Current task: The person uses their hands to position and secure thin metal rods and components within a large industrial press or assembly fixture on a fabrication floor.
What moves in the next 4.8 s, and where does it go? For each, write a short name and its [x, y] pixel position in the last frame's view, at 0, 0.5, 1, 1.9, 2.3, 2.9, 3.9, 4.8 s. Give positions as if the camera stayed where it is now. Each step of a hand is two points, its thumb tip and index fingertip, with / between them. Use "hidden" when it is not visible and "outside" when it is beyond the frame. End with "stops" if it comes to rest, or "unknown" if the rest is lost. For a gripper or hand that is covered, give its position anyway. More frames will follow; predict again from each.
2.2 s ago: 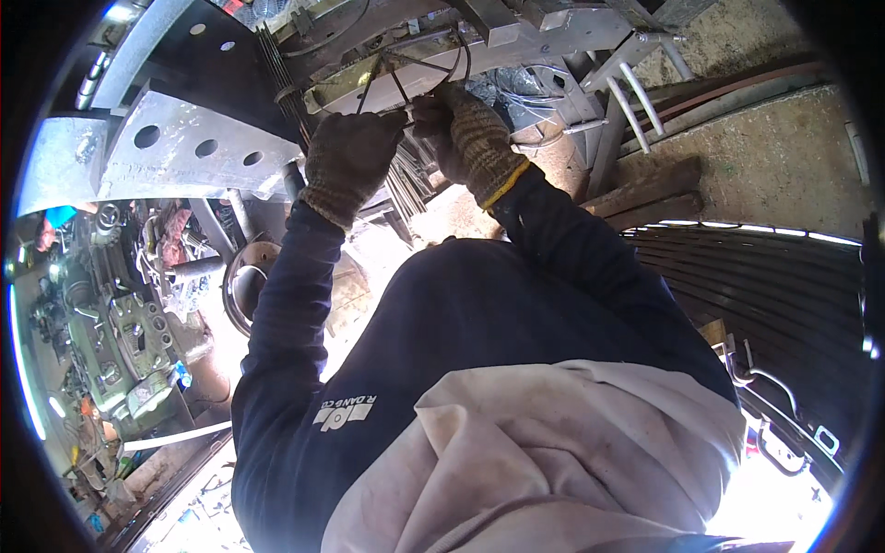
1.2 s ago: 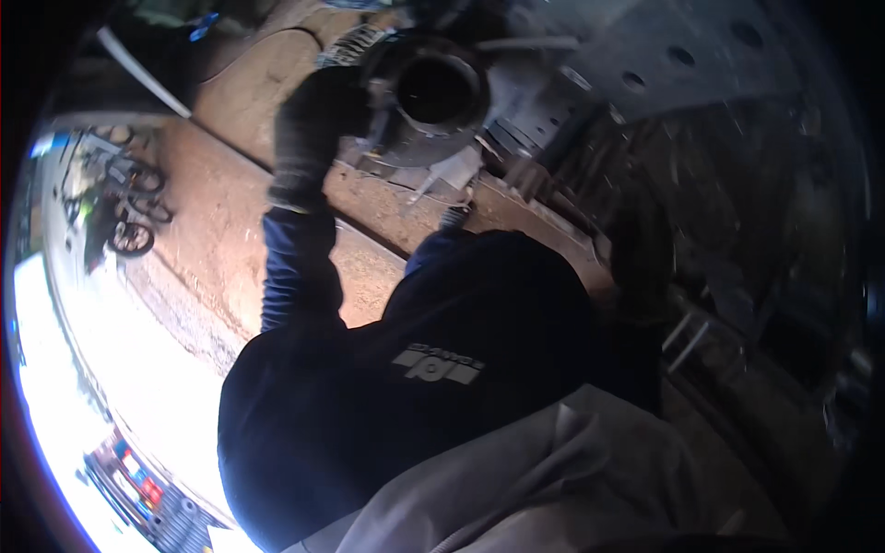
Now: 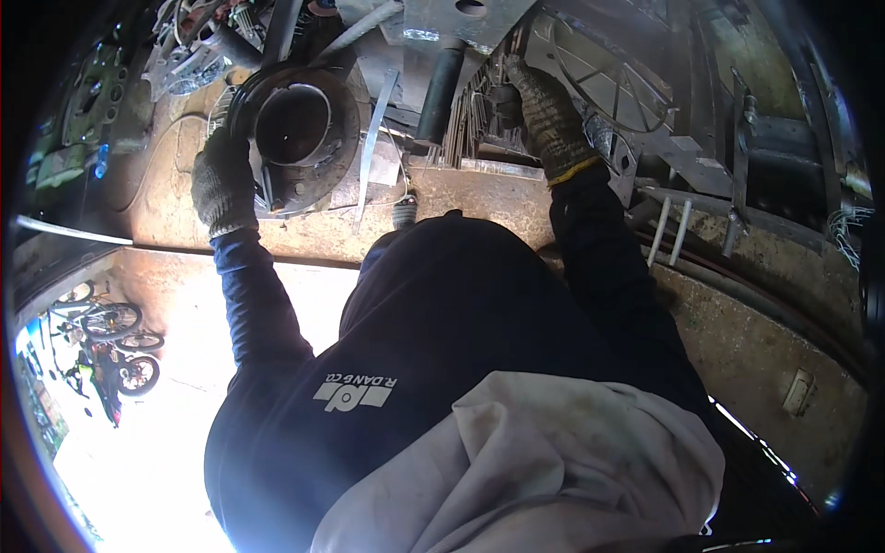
thin metal rod: [517, 50] [513, 58] [561, 98] [636, 181] [652, 161] [651, 166] [636, 146] [644, 136]
left hand: [241, 137]/[232, 140] [237, 137]/[221, 133] [175, 138]/[173, 123] [635, 204]/[635, 198] [602, 57]/[603, 27] [608, 59]/[602, 30] [603, 68]/[588, 42] [606, 70]/[591, 46]
right hand: [513, 63]/[498, 79] [507, 78]/[495, 93] [528, 162]/[513, 159] [607, 270]/[599, 247] [616, 244]/[636, 217] [640, 227]/[617, 216] [606, 159]/[584, 140] [609, 126]/[592, 110]

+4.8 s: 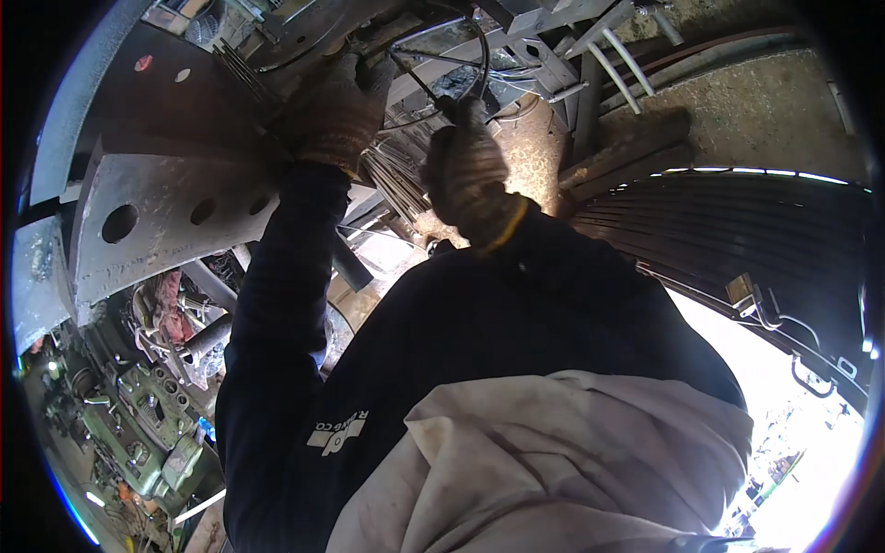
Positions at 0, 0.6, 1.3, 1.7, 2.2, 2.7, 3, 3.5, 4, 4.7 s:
thin metal rod: [485, 69] [486, 59] [480, 50] [483, 55] [487, 127] [517, 81] [513, 88] [514, 91] [480, 79] [472, 69]
left hand: [391, 68]/[361, 65] [390, 75]/[360, 82] [391, 77]/[364, 79] [428, 64]/[398, 50] [465, 137]/[451, 124] [538, 155]/[510, 126] [524, 169]/[511, 135] [518, 170]/[513, 135] [457, 159]/[478, 112] [473, 110]/[476, 94]
right hand: [447, 112]/[431, 102] [468, 82]/[447, 95] [484, 65]/[450, 73] [477, 76]/[459, 84] [499, 142]/[488, 104] [514, 140]/[501, 107] [504, 140]/[494, 123] [521, 50]/[466, 70] [493, 38]/[431, 49] [490, 26]/[430, 46]

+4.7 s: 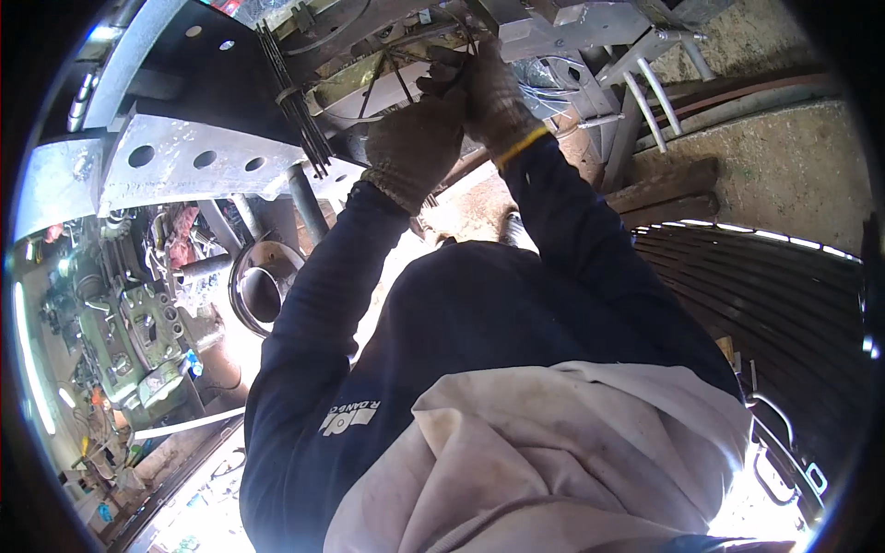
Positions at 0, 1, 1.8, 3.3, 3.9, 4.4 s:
thin metal rod: [466, 75] [460, 69] [460, 65] [484, 81] [470, 89] [393, 152]
left hand: [454, 112]/[462, 98] [448, 106]/[461, 77] [454, 99]/[460, 82] [457, 170]/[450, 116] [411, 140]/[419, 127] [392, 200]/[388, 175]
right hand: [495, 36]/[435, 50] [466, 54]/[429, 60] [465, 50]/[424, 58] [468, 102]/[460, 100] [465, 88]/[452, 94] [405, 119]/[394, 138]

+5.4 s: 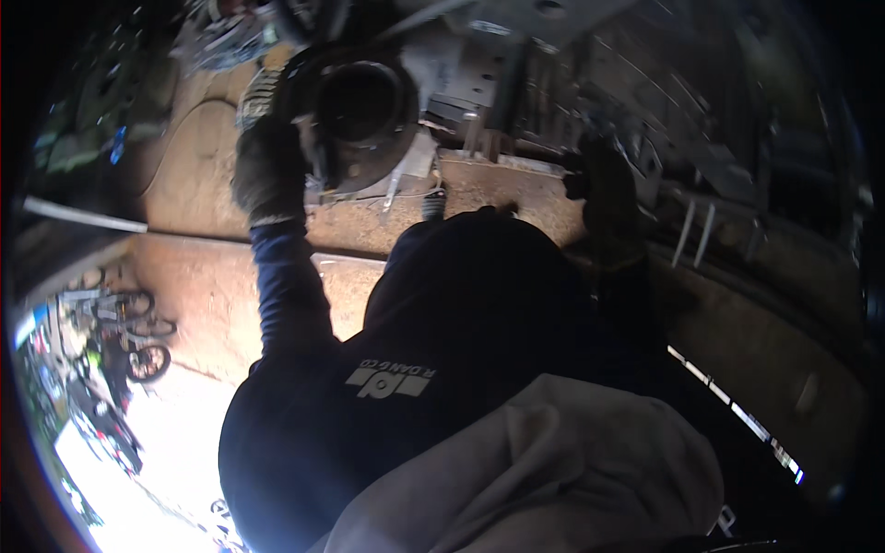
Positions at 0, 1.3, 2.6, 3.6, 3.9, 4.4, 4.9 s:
thin metal rod: hidden [576, 174] [684, 176] [687, 167] [661, 141] [674, 151] [683, 144]
left hand: [298, 116]/[282, 116] [581, 167]/[588, 151] [656, 81]/[650, 54] [663, 90]/[652, 61] [656, 87]/[647, 62] [658, 90]/[650, 66] [659, 83]/[652, 62]
right hand: [604, 144]/[581, 149] [554, 258]/[558, 235] [660, 230]/[656, 218] [642, 198]/[657, 173] [592, 125]/[603, 122] [638, 150]/[644, 137] [660, 143]/[662, 130]

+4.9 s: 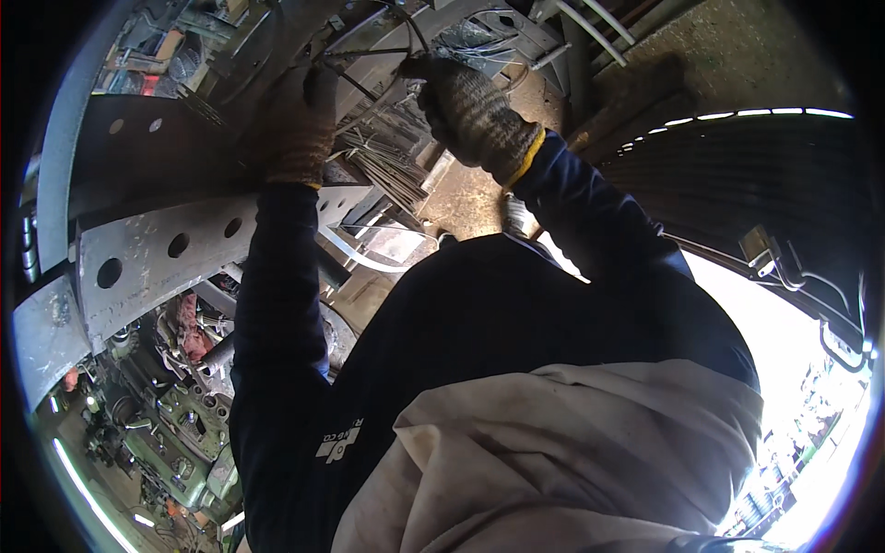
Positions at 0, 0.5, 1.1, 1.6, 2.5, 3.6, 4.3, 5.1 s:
thin metal rod: [423, 50] [419, 50] [419, 35] [420, 52] [470, 51] [450, 62] [409, 68] [408, 53]
left hand: [334, 72]/[312, 70] [338, 74]/[319, 77] [342, 76]/[323, 75] [349, 74]/[326, 60] [499, 141]/[465, 92] [465, 162]/[457, 123] [367, 159]/[390, 124] [422, 106]/[428, 82]
right hand: [411, 89]/[400, 74] [400, 81]/[388, 73] [416, 46]/[400, 59] [406, 89]/[404, 85] [476, 97]/[460, 95] [468, 57]/[439, 76] [418, 43]/[372, 57] [424, 11]/[370, 39]

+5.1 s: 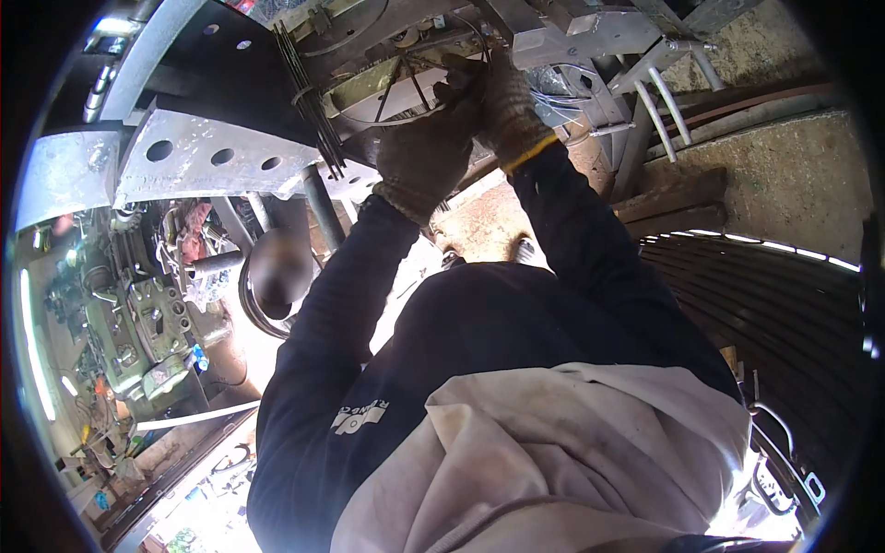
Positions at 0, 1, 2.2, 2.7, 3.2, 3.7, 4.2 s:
thin metal rod: [474, 77] [476, 74] [472, 71] [478, 80] [501, 90] [471, 94] [487, 106]
left hand: [465, 127]/[479, 109] [458, 111]/[472, 96] [457, 99]/[461, 83] [431, 139]/[434, 125] [465, 149]/[460, 145] [438, 143]/[418, 93] [429, 152]/[435, 141]
right hand: [504, 46]/[450, 52] [476, 66]/[444, 67] [466, 65]/[440, 65] [465, 75]/[443, 91] [490, 78]/[484, 86] [463, 125]/[458, 116] [484, 96]/[469, 97]

